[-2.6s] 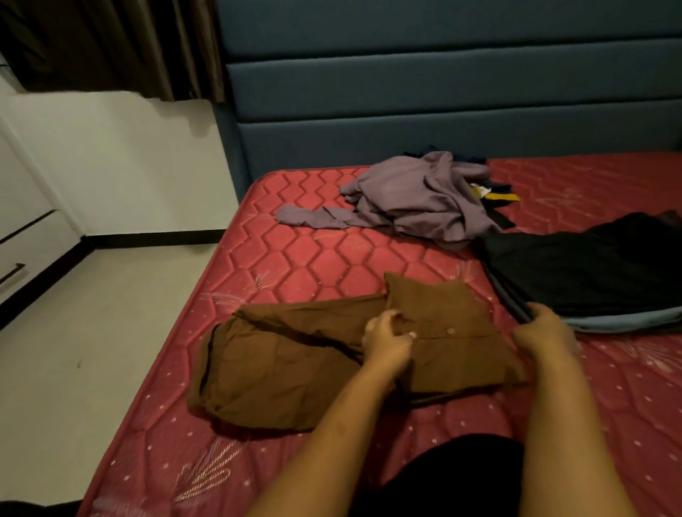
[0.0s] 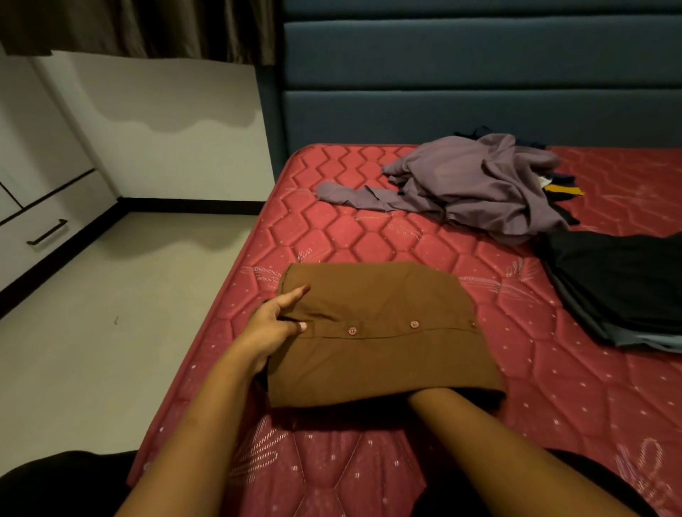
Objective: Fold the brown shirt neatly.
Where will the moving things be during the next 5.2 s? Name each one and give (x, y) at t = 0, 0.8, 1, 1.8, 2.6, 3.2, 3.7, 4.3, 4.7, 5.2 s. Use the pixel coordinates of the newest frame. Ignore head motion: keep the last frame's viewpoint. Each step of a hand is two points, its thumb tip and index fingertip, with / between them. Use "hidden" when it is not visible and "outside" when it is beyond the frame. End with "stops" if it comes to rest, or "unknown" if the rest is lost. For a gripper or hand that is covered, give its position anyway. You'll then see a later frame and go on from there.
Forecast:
brown button-up shirt: (384, 333) (365, 346) (365, 346) (365, 346) (365, 346) (362, 344) (368, 315) (370, 299) (356, 322) (339, 336)
left hand: (301, 330)/(308, 288) (375, 321)/(354, 288) (377, 321)/(337, 289) (381, 306)/(354, 282) (356, 335)/(327, 307) (354, 335)/(327, 305) (346, 319)/(314, 313) (320, 284)/(319, 295) (319, 332)/(315, 292) (362, 312)/(362, 282)

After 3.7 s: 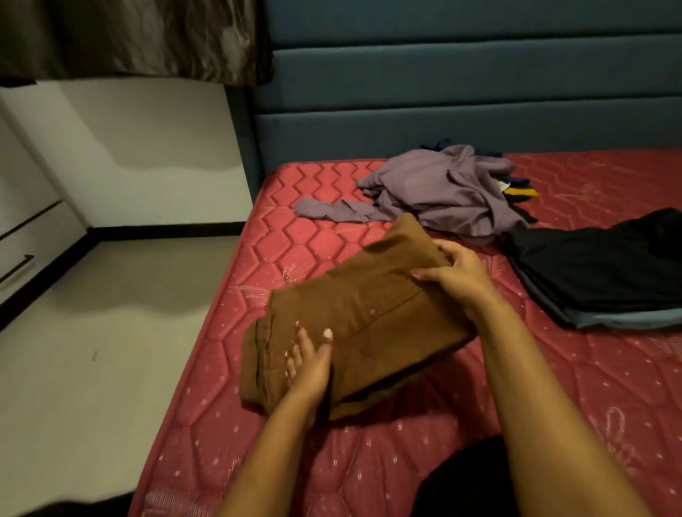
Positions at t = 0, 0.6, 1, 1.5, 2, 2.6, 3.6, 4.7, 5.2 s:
brown button-up shirt: (357, 320) (356, 306) (345, 330) (330, 345) (330, 345) (333, 336) (332, 338) (366, 314) (654, 277)
left hand: (337, 326)/(304, 324) (309, 295)/(308, 307) (311, 341)/(304, 305) (350, 319)/(348, 291) (364, 296)/(346, 270) (356, 269)/(332, 261) (352, 271)/(348, 262) (328, 323)/(311, 290) (575, 279)/(545, 234)
right hand: (410, 270)/(417, 242) (331, 362)/(322, 354) (325, 325)/(329, 297) (366, 307)/(376, 287) (393, 282)/(401, 275) (399, 269)/(400, 266) (375, 275)/(380, 262) (430, 303)/(445, 262) outside

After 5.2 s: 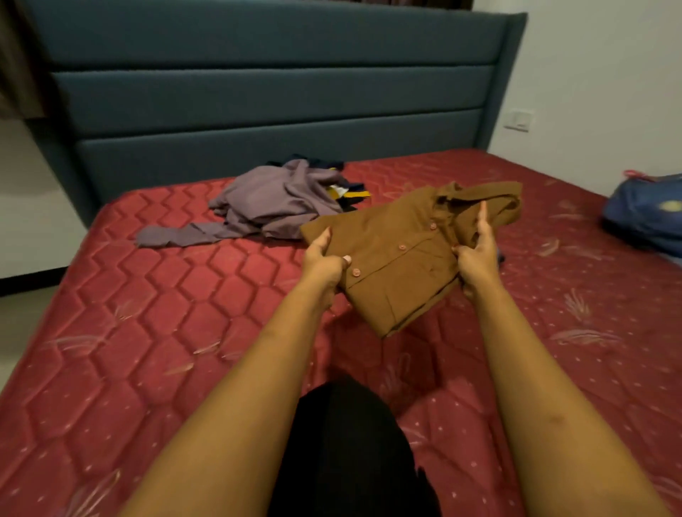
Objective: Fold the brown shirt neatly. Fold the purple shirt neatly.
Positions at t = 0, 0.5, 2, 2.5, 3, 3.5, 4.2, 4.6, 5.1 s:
brown button-up shirt: (405, 250) (467, 317) (422, 311) stops
purple long-sleeved shirt: (275, 199) (275, 199) (275, 199) (276, 204) (194, 246) (106, 369) (72, 305) (141, 195) (165, 236)
left hand: (347, 263)/(328, 232) (414, 327)/(402, 302) (232, 259)/(211, 232) (223, 287)/(215, 273) (201, 370)/(195, 362) outside outside outside outside
right hand: (455, 254)/(481, 209) (513, 339)/(544, 311) (297, 250)/(301, 222) (316, 237)/(321, 232) (148, 291)/(143, 304) outside outside (181, 48)/(156, 16) (267, 175)/(265, 169)

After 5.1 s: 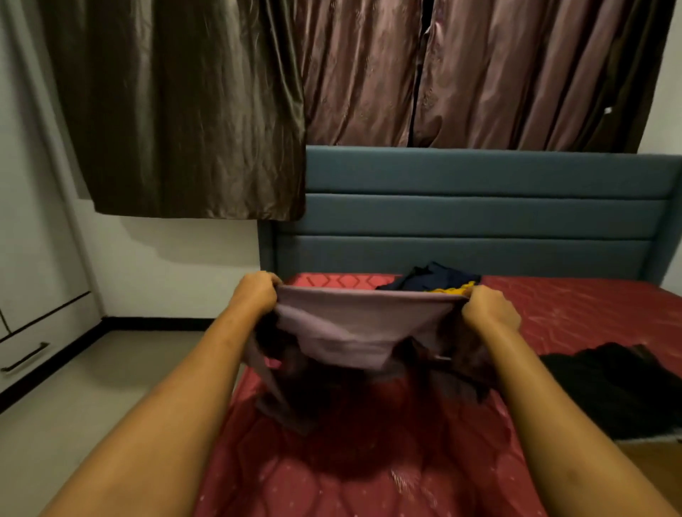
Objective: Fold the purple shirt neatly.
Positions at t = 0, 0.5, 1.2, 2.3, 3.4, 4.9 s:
purple long-sleeved shirt: (362, 336) (324, 399) (309, 470) (313, 378) (353, 413) (361, 398)
left hand: (265, 293)/(273, 284) (339, 419)/(336, 385) (284, 446)/(260, 468) (251, 305)/(246, 307) (216, 490)/(198, 468) (416, 488)/(407, 435)
right hand: (468, 310)/(462, 303) (352, 390)/(348, 396) (340, 464)/(336, 441) (391, 289)/(390, 290) (499, 496)/(506, 489) (492, 451)/(511, 437)

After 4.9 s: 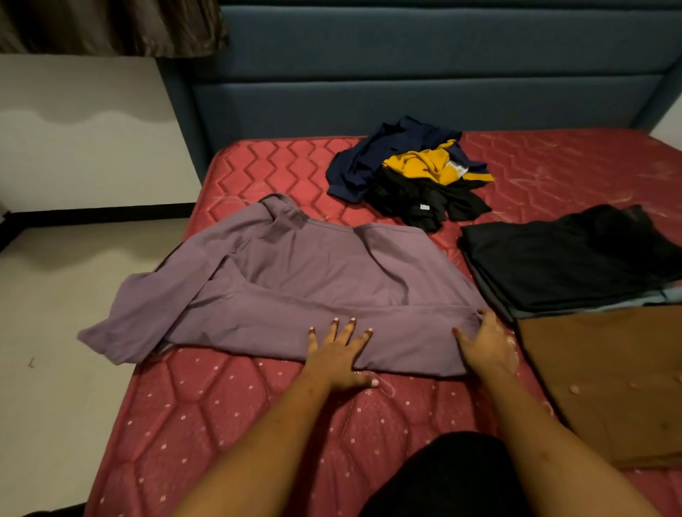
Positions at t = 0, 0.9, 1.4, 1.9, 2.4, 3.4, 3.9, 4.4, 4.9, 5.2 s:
purple long-sleeved shirt: (314, 293) (330, 302) (313, 303) (281, 274) (315, 291) (324, 293) (300, 284) (306, 301) (308, 297) (312, 301)
left hand: (376, 378)/(367, 326) (376, 382)/(378, 348) (150, 355)/(124, 344) (113, 239)/(114, 225) (174, 309)/(163, 306) (262, 323)/(241, 283) (264, 330)/(242, 281) (253, 316)/(254, 319) (339, 351)/(343, 355) (352, 373)/(358, 382)
right hand: (457, 332)/(479, 315) (425, 325)/(419, 307) (174, 331)/(130, 302) (187, 215)/(191, 220) (224, 284)/(241, 245) (243, 242)/(281, 211) (298, 166)/(313, 158) (408, 324)/(396, 314) (414, 339)/(431, 315) (483, 335)/(476, 318)

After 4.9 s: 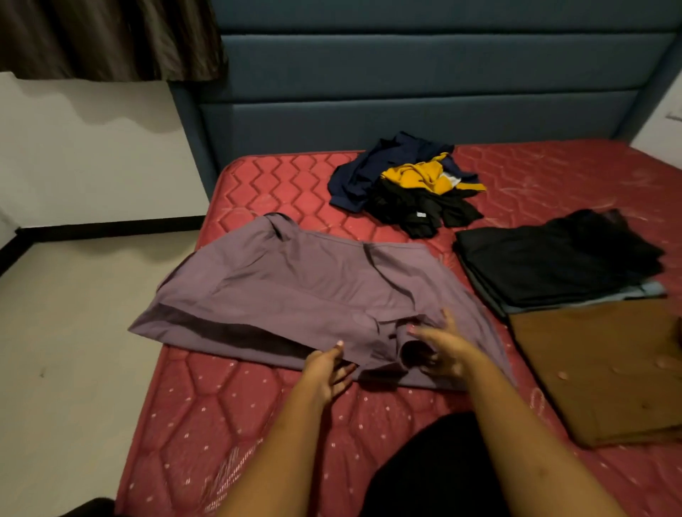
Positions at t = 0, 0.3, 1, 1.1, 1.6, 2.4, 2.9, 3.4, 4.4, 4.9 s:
purple long-sleeved shirt: (314, 298) (319, 302) (320, 300) (320, 300) (320, 300) (320, 300) (320, 300) (328, 313) (343, 338) (335, 334)
left hand: (346, 346)/(350, 350) (359, 366)/(364, 374) (400, 382)/(392, 343) (391, 383)/(380, 349) (333, 364)/(331, 350) (332, 370)/(343, 348) (314, 368)/(325, 334) (310, 386)/(329, 357) (170, 379)/(162, 375) (130, 414)/(129, 382)
right hand: (415, 332)/(429, 311) (478, 329)/(471, 314) (437, 372)/(432, 333) (429, 394)/(419, 347) (429, 373)/(410, 349) (462, 384)/(437, 356) (461, 376)/(424, 351) (491, 381)/(451, 368) (196, 407)/(183, 360) (173, 418)/(165, 381)

